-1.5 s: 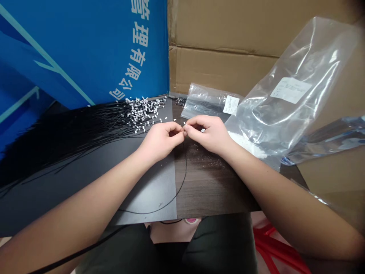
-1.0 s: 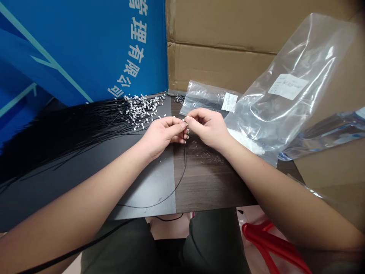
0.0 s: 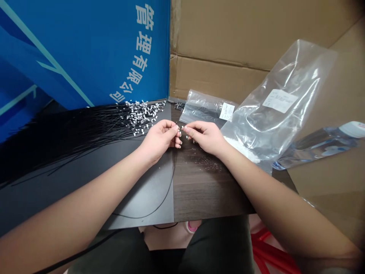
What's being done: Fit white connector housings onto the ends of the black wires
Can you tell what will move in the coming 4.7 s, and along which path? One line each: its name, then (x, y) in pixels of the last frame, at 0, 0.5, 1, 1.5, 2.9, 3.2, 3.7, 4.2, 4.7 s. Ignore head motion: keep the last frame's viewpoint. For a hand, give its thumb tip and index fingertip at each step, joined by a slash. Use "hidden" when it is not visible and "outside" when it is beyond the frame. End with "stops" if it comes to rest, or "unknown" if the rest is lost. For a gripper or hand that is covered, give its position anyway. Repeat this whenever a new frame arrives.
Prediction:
thin black wire: (167, 196) (159, 198) (164, 194) (164, 197) (174, 195) (175, 195) (172, 192) (167, 192) (169, 185)
left hand: (181, 128)/(177, 129) (184, 128)/(178, 131) (186, 130)/(180, 131) (189, 134)/(183, 135) (183, 133)/(179, 139) (180, 133)/(177, 139) (180, 131)/(180, 133) (190, 132)/(184, 137) (189, 133)/(185, 136)
right hand: (184, 130)/(183, 133) (182, 131)/(181, 135) (182, 131)/(180, 135) (184, 128)/(181, 132) (183, 135)/(182, 137) (182, 136)/(180, 138) (185, 128)/(183, 131) (184, 119)/(182, 126) (186, 121)/(188, 125)

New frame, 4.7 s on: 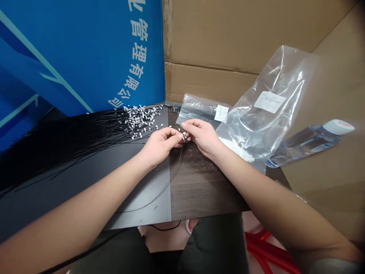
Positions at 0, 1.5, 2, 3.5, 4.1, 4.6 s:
thin black wire: (167, 186) (171, 187) (173, 189) (176, 193) (179, 198) (180, 201)
left hand: (185, 135)/(181, 138) (181, 133)/(176, 135) (177, 135)/(175, 136) (180, 136)/(177, 139) (178, 136)/(175, 137) (177, 136)/(176, 138)
right hand: (181, 124)/(184, 128) (178, 129)/(181, 133) (176, 130)/(181, 134) (179, 135)/(182, 137) (176, 137)/(181, 140) (175, 141)/(178, 144)

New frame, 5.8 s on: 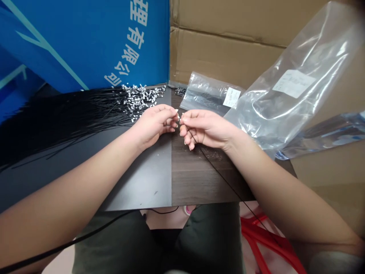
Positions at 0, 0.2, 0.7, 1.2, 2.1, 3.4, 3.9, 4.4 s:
left hand: (179, 114)/(175, 115) (177, 112)/(173, 113) (177, 111)/(172, 112) (180, 114)/(175, 115) (182, 116)/(177, 117) (185, 119)/(178, 118) stops

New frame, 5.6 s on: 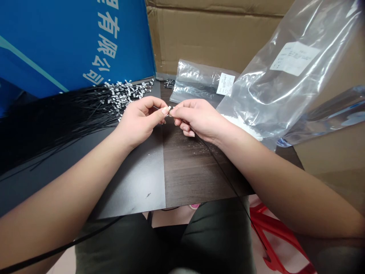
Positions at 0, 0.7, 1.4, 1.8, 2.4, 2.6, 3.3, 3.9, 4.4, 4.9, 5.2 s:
thin black wire: (226, 178) (226, 178) (228, 178) (229, 178) (229, 179) (229, 178) (230, 169) (230, 167) stops
left hand: (175, 111)/(167, 113) (170, 109)/(167, 112) (170, 114)/(166, 119) (171, 117)/(167, 121) (170, 116)/(167, 121) (170, 116)/(167, 121) (170, 114)/(166, 119) stops
right hand: (169, 116)/(176, 117) (169, 117)/(176, 118) (167, 120)/(171, 121) (169, 122)/(173, 124) (170, 124)/(174, 125) (169, 123)/(174, 125) (171, 118)/(174, 122) stops

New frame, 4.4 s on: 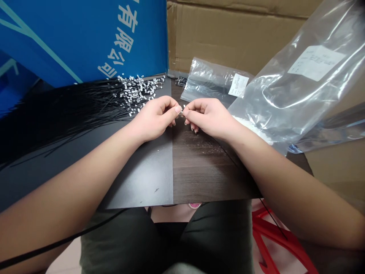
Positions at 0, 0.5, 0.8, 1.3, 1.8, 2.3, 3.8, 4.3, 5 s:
thin black wire: (240, 169) (240, 166) (241, 167) (242, 167) (246, 170) (247, 170) (217, 178) (216, 179) (211, 179)
left hand: (185, 110)/(178, 115) (186, 110)/(179, 115) (186, 109)/(179, 115) (186, 109)/(179, 115) (186, 106)/(179, 114) (188, 109)/(180, 114) (183, 112)/(181, 114) (185, 113)/(181, 115) (184, 117)/(183, 121)
right hand: (180, 116)/(185, 119) (181, 115)/(186, 119) (181, 115)/(186, 119) (181, 116)/(187, 119) (182, 114)/(186, 117) (181, 115)/(185, 118) (181, 104)/(186, 106) (180, 104)/(189, 110) (182, 109)/(190, 112)

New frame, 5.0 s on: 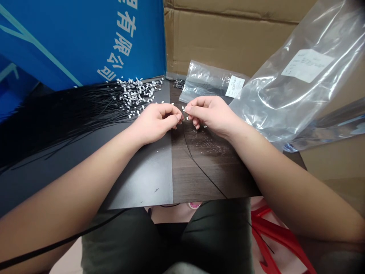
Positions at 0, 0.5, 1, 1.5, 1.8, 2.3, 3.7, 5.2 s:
thin black wire: (210, 179) (209, 179) (201, 180) (193, 180) (190, 180) (190, 179) (191, 180) (76, 139)
small white connector housing: (184, 110) (184, 110) (183, 110) (183, 110) (183, 110) (183, 111) (182, 108) (147, 123)
right hand: (180, 111)/(188, 114) (180, 111)/(187, 115) (179, 111)/(188, 115) (179, 111)/(188, 114) (178, 111)/(188, 115) (178, 112)/(188, 115) (180, 109)/(186, 112) (214, 80)/(215, 85)

